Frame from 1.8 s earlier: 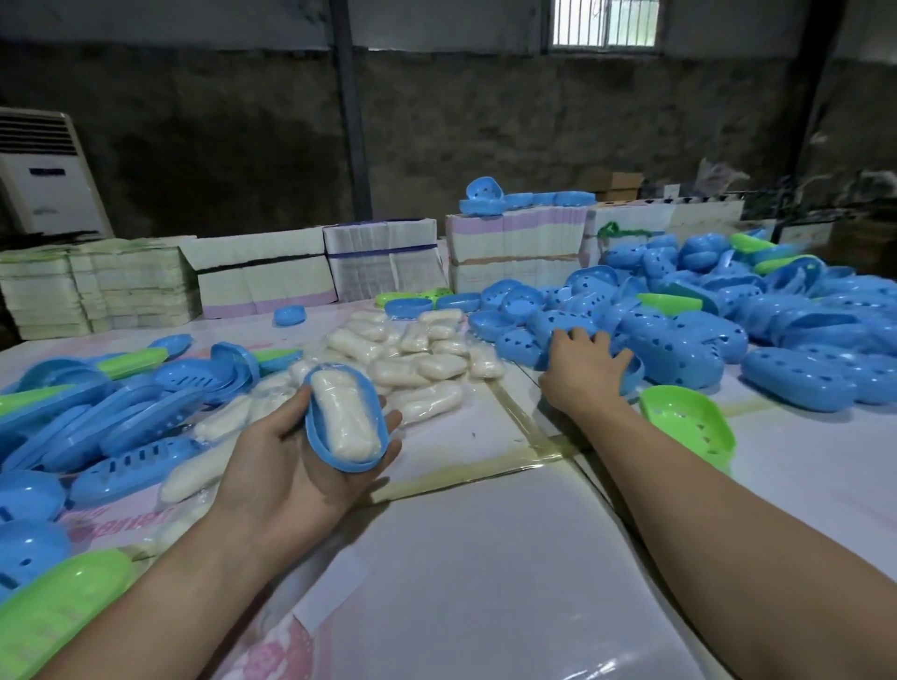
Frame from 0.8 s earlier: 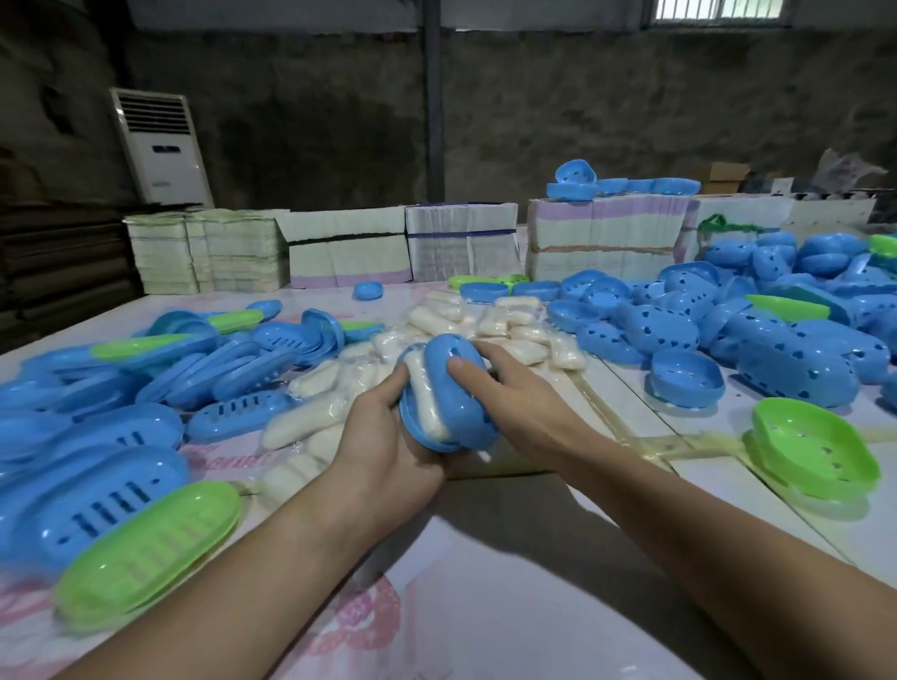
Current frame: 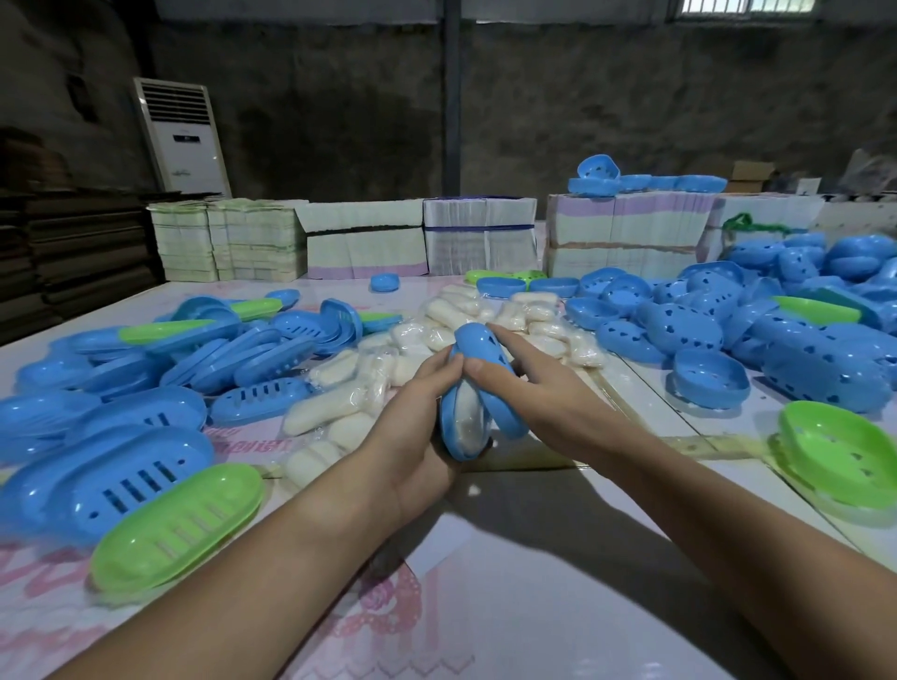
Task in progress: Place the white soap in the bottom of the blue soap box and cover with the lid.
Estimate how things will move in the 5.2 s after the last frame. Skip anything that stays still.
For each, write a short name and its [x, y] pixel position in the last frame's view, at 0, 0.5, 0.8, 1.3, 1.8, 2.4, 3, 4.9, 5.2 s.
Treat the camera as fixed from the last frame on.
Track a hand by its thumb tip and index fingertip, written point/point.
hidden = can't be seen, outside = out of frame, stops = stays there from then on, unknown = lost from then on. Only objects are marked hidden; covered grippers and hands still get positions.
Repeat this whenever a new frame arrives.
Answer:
blue slotted soap box bottom: [453, 415] [444, 398] [441, 395] [442, 394] [441, 392] [441, 393] [449, 386] hidden hidden
blue perforated soap box lid: [489, 376] [473, 384] [471, 383] [462, 386] [462, 382] [460, 382] [468, 376] outside outside
left hand: [471, 354]/[488, 340] [459, 344]/[465, 325] [455, 339]/[456, 323] [444, 343]/[466, 334] [436, 340]/[456, 328] [436, 344]/[447, 314] [445, 333]/[461, 305] [410, 357]/[459, 367] [419, 321]/[462, 338]
right hand: [471, 358]/[472, 318] [453, 362]/[451, 338] [462, 362]/[462, 322] [455, 360]/[455, 328] [443, 369]/[456, 330] [450, 364]/[460, 320] [456, 365]/[468, 316] [813, 302]/[815, 290] [537, 293]/[525, 290]

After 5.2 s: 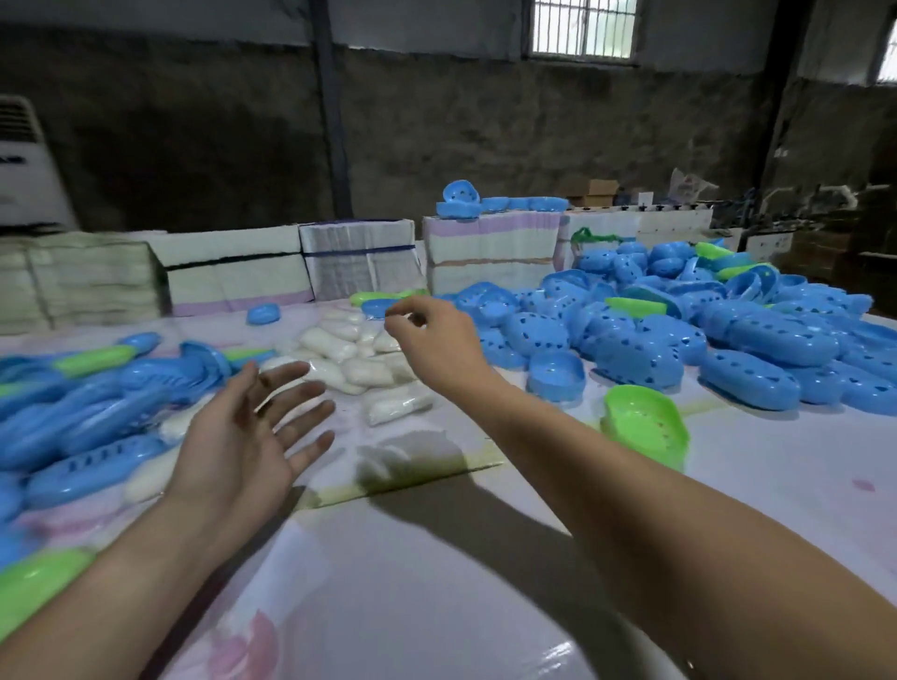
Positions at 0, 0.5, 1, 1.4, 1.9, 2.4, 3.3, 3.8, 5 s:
blue slotted soap box bottom: hidden hidden hidden [189, 350] [202, 395] [269, 398] [311, 417] [309, 429] [314, 433]
wrapped white soap bar: [398, 404] [398, 404] [398, 404] [398, 404] [398, 404] [374, 406] [328, 364] [299, 411] [316, 423]
left hand: [264, 360]/[311, 371] [281, 390]/[291, 373] [127, 429]/[125, 404] [185, 358]/[178, 364] [167, 357]/[239, 378] [193, 336]/[293, 365] [273, 349]/[326, 371] [271, 354]/[331, 382] [274, 368]/[351, 397]
right hand: [390, 317]/[381, 315] [321, 392]/[306, 391] [303, 427]/[284, 417] [310, 422]/[290, 414] [380, 372]/[366, 356] [387, 417]/[381, 379] [322, 366]/[348, 307] [288, 395]/[305, 348] [501, 389]/[499, 385]

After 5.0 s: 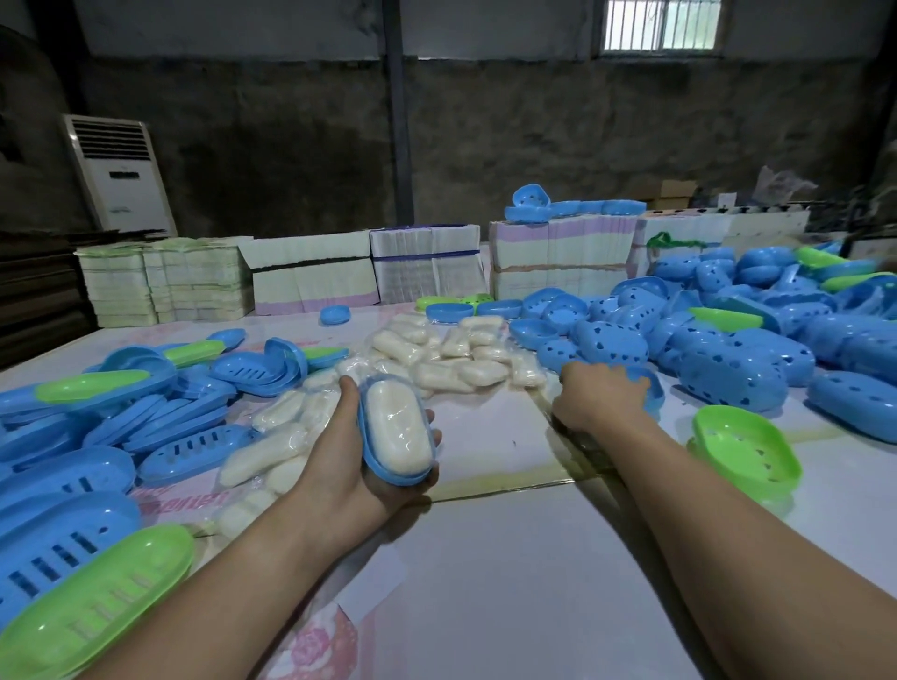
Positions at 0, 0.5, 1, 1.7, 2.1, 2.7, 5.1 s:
blue slotted soap box bottom: [391, 435] [390, 433] [380, 434] [389, 437] [386, 440] [362, 428] hidden
blue perforated soap box lid: [638, 388] [540, 368] [430, 382] [400, 387] [390, 392] [362, 416] outside
left hand: [356, 370]/[426, 402] [355, 367]/[428, 400] [337, 371]/[411, 385] [359, 365]/[417, 384] [364, 359]/[418, 382] [339, 353]/[402, 382] [360, 368]/[421, 380]
right hand: [574, 402]/[571, 397] [523, 378]/[493, 355] [459, 365]/[440, 336] [398, 385]/[403, 349] [389, 392]/[394, 348] [358, 411]/[376, 354] [632, 318]/[630, 310]

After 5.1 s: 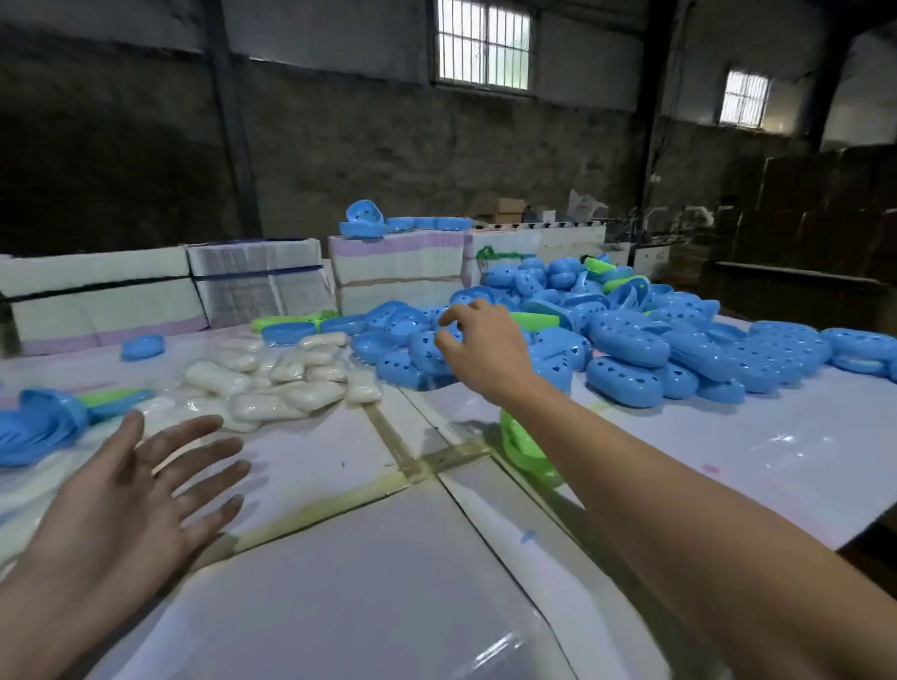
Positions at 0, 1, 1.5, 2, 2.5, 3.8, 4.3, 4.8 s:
blue slotted soap box bottom: hidden outside outside [135, 427] [146, 444] [150, 447] [156, 449] [158, 447]
wrapped white soap bar: [314, 395] [314, 395] [314, 395] [314, 395] [309, 396] [184, 401] [164, 431] [171, 429]
left hand: [131, 414]/[223, 416] outside outside [138, 398]/[160, 407] [143, 411]/[171, 416] [135, 415]/[189, 406] [144, 411]/[203, 402] [140, 409]/[197, 398]
right hand: [441, 328]/[442, 320] [192, 474]/[167, 474] [198, 475]/[170, 474] [246, 436]/[225, 428] [305, 416]/[330, 386] [215, 399]/[208, 359] [182, 431]/[158, 408] [196, 430]/[165, 423]

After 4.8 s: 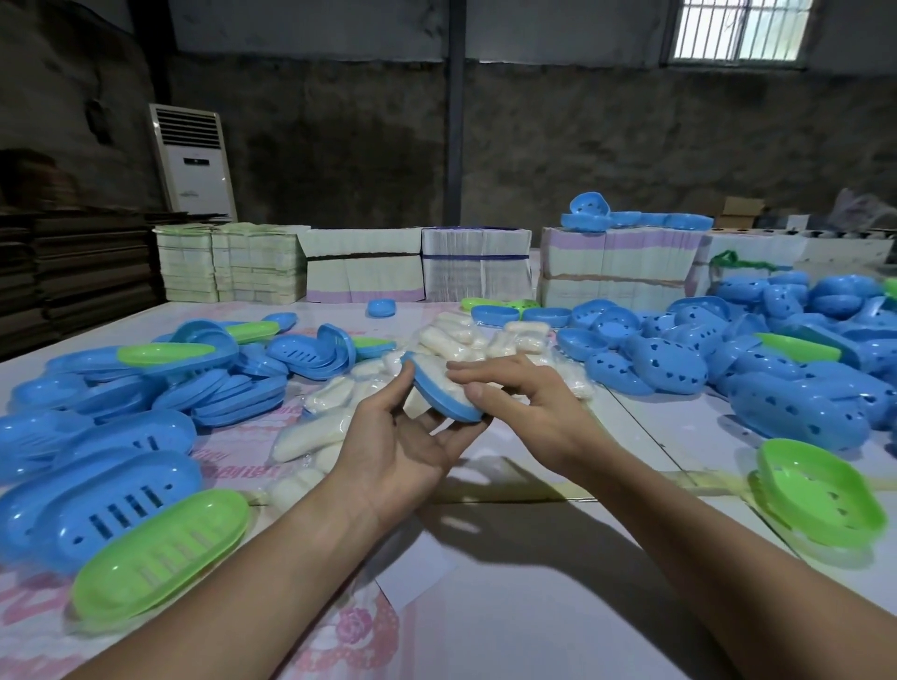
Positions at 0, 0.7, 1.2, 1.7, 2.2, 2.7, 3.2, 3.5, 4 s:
blue slotted soap box bottom: [442, 393] [447, 397] [445, 397] [445, 394] [438, 385] [447, 383] [462, 393] stops
blue perforated soap box lid: [667, 365] [665, 364] [655, 361] [554, 338] [490, 396] [478, 398] [484, 394] [482, 394] [477, 392]
left hand: [427, 358]/[460, 359] [431, 363]/[464, 358] [426, 364]/[454, 352] [426, 363]/[458, 354] [431, 356]/[428, 340] [458, 370]/[445, 342] [474, 378]/[469, 343] stops
right hand: [464, 386]/[444, 374] [660, 396]/[662, 343] [654, 390]/[659, 346] [539, 298]/[544, 302] [503, 340]/[483, 340] [464, 377]/[477, 327] [475, 364]/[477, 327] [478, 364]/[475, 330] [469, 362]/[468, 321]

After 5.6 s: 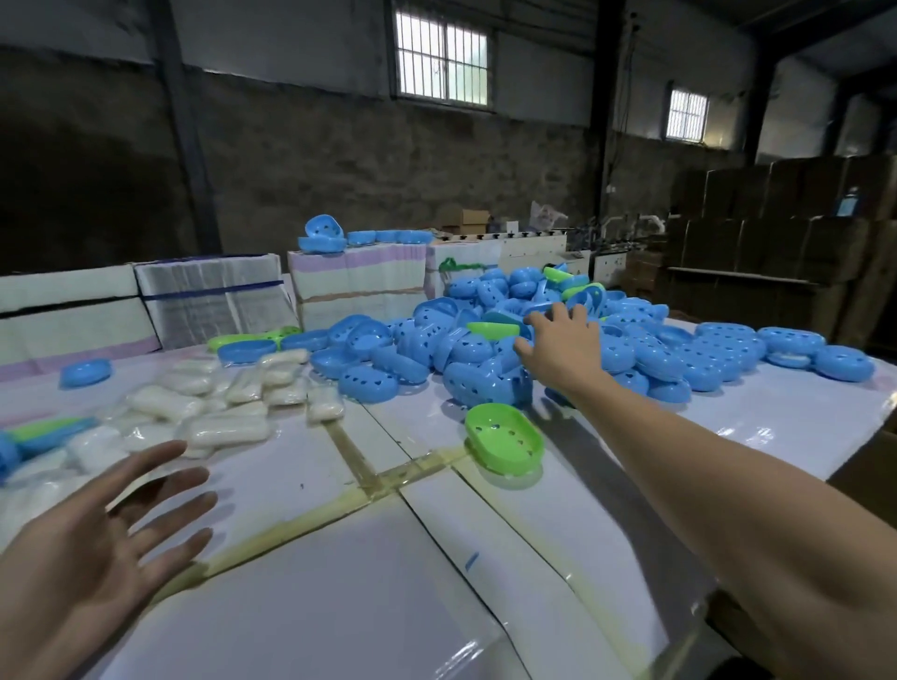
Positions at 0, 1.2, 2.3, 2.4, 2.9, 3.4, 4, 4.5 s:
blue slotted soap box bottom: hidden outside outside outside outside [25, 492] [107, 501] [67, 512]
wrapped white soap bar: hidden [76, 501] hidden hidden hidden [186, 470] [90, 459] [60, 478]
left hand: [134, 471]/[179, 445] outside outside/[5, 461] outside/[24, 456] outside/[18, 451] outside/[35, 452] [53, 448]/[128, 447] [15, 442]/[102, 443]
right hand: [519, 335]/[531, 321] [124, 513]/[90, 508] [160, 480]/[130, 471] [166, 481]/[136, 471] [91, 514]/[102, 471] [169, 491]/[199, 454] [100, 477]/[119, 425] [70, 491]/[74, 457]

